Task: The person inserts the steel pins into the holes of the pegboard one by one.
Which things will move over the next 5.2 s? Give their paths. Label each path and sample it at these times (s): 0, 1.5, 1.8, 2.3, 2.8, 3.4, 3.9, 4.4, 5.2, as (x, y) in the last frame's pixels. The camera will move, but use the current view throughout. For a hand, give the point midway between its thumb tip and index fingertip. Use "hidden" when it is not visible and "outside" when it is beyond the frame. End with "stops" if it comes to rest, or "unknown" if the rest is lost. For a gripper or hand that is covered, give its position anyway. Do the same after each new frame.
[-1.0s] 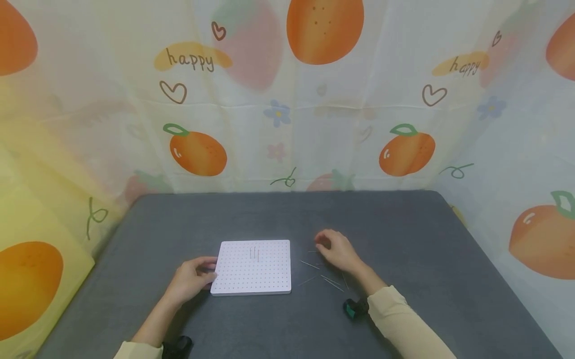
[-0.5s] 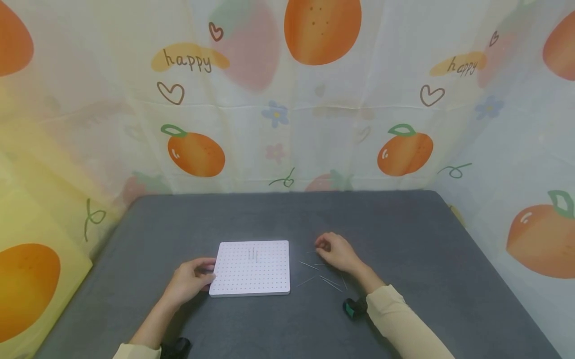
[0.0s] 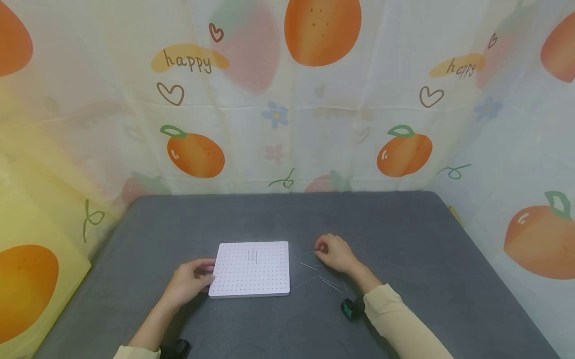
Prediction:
thin steel pin: (313, 252) (315, 246) (309, 245) (300, 244) (290, 243) (273, 247) (267, 248) (263, 248) (261, 249)
right hand: (311, 251) (310, 243) (307, 241) (298, 240) (286, 242) (271, 245) (264, 245) (260, 246) (258, 247)

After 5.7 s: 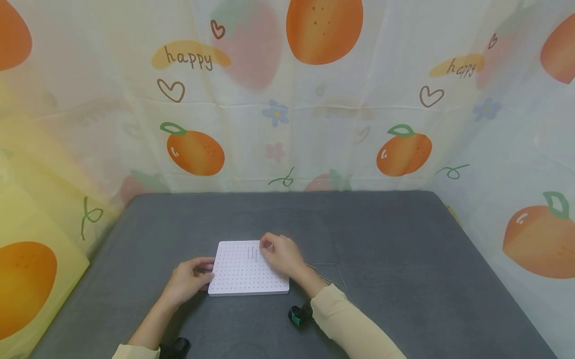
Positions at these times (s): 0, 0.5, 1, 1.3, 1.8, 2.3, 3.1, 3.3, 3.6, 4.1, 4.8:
thin steel pin: (325, 264) (325, 264) (325, 264) (325, 264) (325, 264) (325, 264) (323, 263) (323, 263) (324, 262) (325, 259) (311, 254)
right hand: (257, 247) (266, 247) (284, 245) (295, 245) (314, 250) (320, 257) (320, 262) (320, 262) (320, 262) (320, 258) (312, 244)

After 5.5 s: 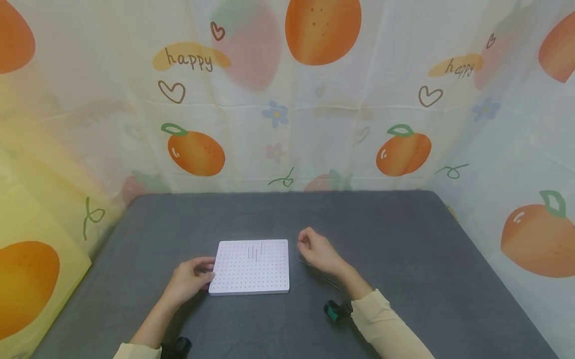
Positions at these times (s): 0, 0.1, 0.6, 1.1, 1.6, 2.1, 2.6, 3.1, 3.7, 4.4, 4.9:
thin steel pin: (297, 248) (295, 247) (282, 249) (272, 249) (267, 250) stops
right hand: (294, 243) (291, 244) (278, 246) (268, 246) (264, 246) (263, 248) (263, 250) (267, 247) (287, 246) (300, 256) (302, 260)

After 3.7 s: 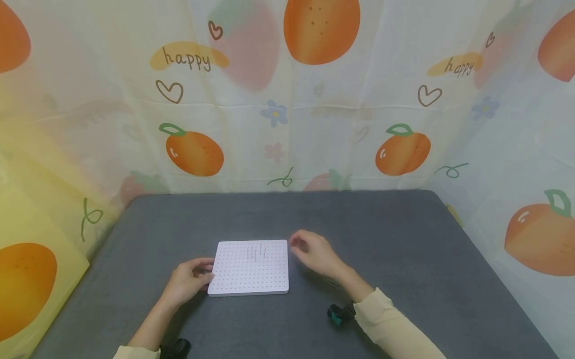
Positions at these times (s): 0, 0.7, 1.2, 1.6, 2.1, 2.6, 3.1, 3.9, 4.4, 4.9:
right hand: (287, 247) (299, 257) (301, 261) (301, 263) (302, 262) (302, 264) (302, 264) (299, 258) (292, 249) (285, 249)

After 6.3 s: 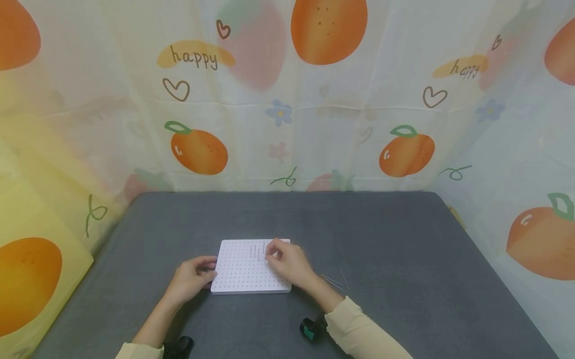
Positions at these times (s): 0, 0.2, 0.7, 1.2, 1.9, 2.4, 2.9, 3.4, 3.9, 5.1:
right hand: (264, 255) (262, 256) (260, 259) (260, 260) (270, 258) (286, 257) (296, 268) (301, 273) stops

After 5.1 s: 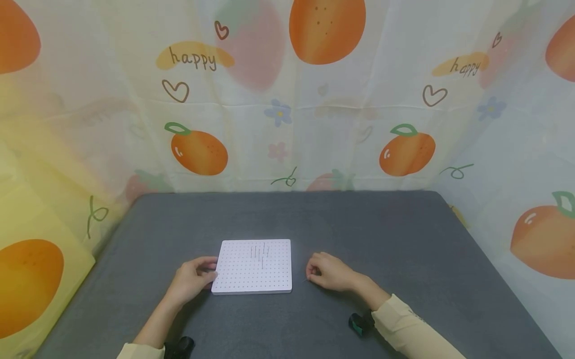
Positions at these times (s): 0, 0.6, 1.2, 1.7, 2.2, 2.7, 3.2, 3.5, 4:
thin steel pin: (307, 277) (306, 268) (295, 262) (284, 257) (274, 258) (269, 260) stops
right hand: (304, 276) (302, 265) (293, 255) (281, 252) (271, 254) (266, 256) stops

